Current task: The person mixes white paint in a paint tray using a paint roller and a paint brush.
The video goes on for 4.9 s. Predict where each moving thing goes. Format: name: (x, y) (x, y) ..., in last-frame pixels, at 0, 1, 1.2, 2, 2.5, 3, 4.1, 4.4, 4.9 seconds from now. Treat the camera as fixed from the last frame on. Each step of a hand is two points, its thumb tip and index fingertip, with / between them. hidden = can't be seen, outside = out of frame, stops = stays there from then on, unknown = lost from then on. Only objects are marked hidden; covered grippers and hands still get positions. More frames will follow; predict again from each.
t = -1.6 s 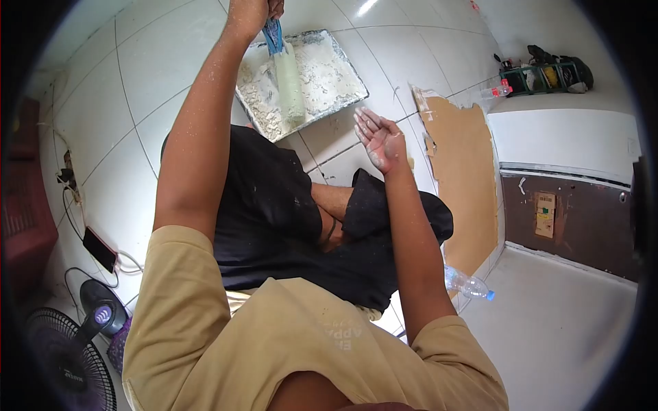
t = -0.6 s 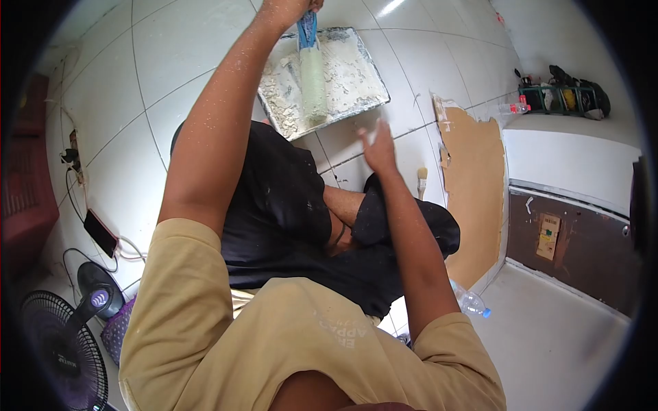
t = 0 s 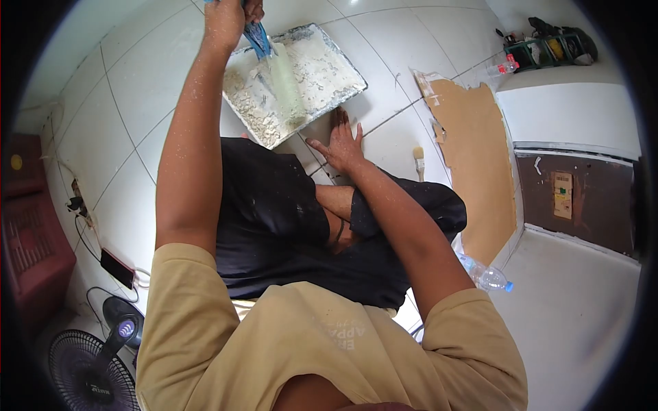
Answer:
right hand: (308, 144)/(339, 110) (396, 75)/(375, 81) (343, 59)/(336, 56) (303, 147)/(330, 115) (353, 119)/(383, 115) (374, 65)/(356, 66) (348, 128)/(384, 111) (318, 130)/(348, 104) (378, 109)/(403, 105)

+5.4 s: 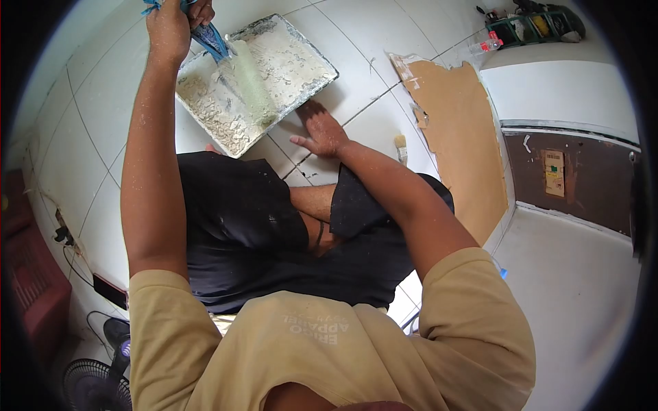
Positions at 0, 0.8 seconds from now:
right hand: (292, 136)/(303, 102) (298, 164)/(305, 108)

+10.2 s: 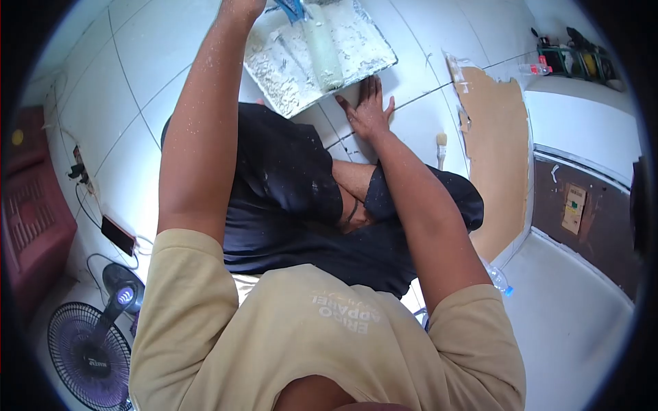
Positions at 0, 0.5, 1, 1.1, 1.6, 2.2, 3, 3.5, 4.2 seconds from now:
paint roller with blue-wrapped handle: (305, 25) (275, 27) (264, 27) (267, 25) (285, 22) (291, 23) (292, 25) (300, 25) (300, 27)
right hand: (337, 99)/(369, 76) (428, 73)/(405, 61) (359, 32)/(367, 20) (372, 44)/(381, 32) (337, 122)/(371, 89) (389, 98)/(386, 83) (373, 98)/(376, 90) (371, 96)/(372, 92) (369, 95)/(370, 91)

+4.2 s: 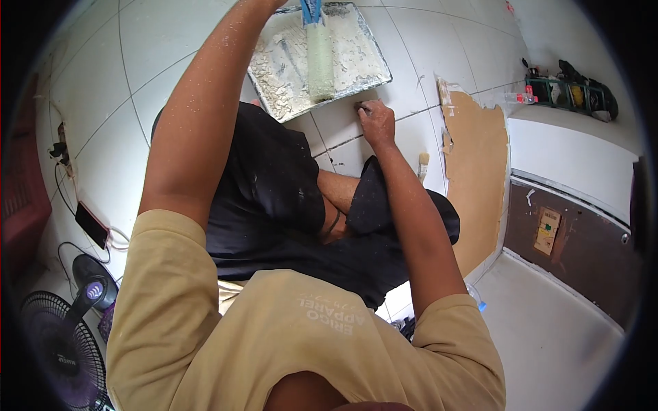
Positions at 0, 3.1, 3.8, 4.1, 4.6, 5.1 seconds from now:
paint roller with blue-wrapped handle: (316, 33) hidden hidden (254, 2) outside outside
paint-crusted paint tray: (318, 61) hidden hidden (310, 56) (309, 53) (303, 50)
small paint brush: (423, 166) hidden hidden (347, 46) (316, 57) (296, 44)

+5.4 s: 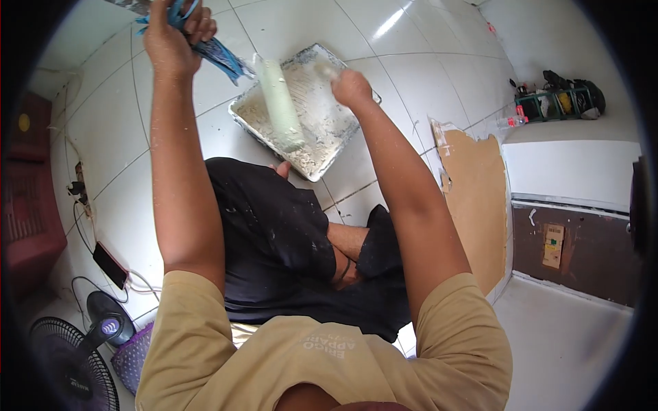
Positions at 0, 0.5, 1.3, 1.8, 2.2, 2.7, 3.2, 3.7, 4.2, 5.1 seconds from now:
paint roller with blue-wrapped handle: (255, 76) (264, 77) (267, 50) (262, 57) (264, 59) (256, 64) (265, 64) (274, 66) (286, 84) (311, 83)
paint-crusted paint tray: (305, 110) (304, 110) (304, 113) (302, 111) (300, 110) (302, 110) (304, 111) (305, 110) (308, 114) (335, 135)
small paint brush: (330, 74) (325, 73) (317, 65) (306, 68) (306, 84) (314, 118) (340, 127) (327, 134) (353, 125) (342, 156)
left hand: outside/(184, 2) outside outside/(187, 12) outside/(193, 9) outside/(207, 8) outside/(187, 10) outside/(215, 6) outside/(241, 3) outside/(286, 17) outside/(241, 20)
right hand: (327, 86)/(333, 82) (325, 86)/(329, 85) (323, 77)/(328, 73) (313, 78)/(318, 75) (317, 81)/(322, 83) (323, 118)/(329, 118) (353, 137)/(360, 137) (344, 133)/(347, 132) (360, 136)/(370, 138) (362, 170)/(356, 156)

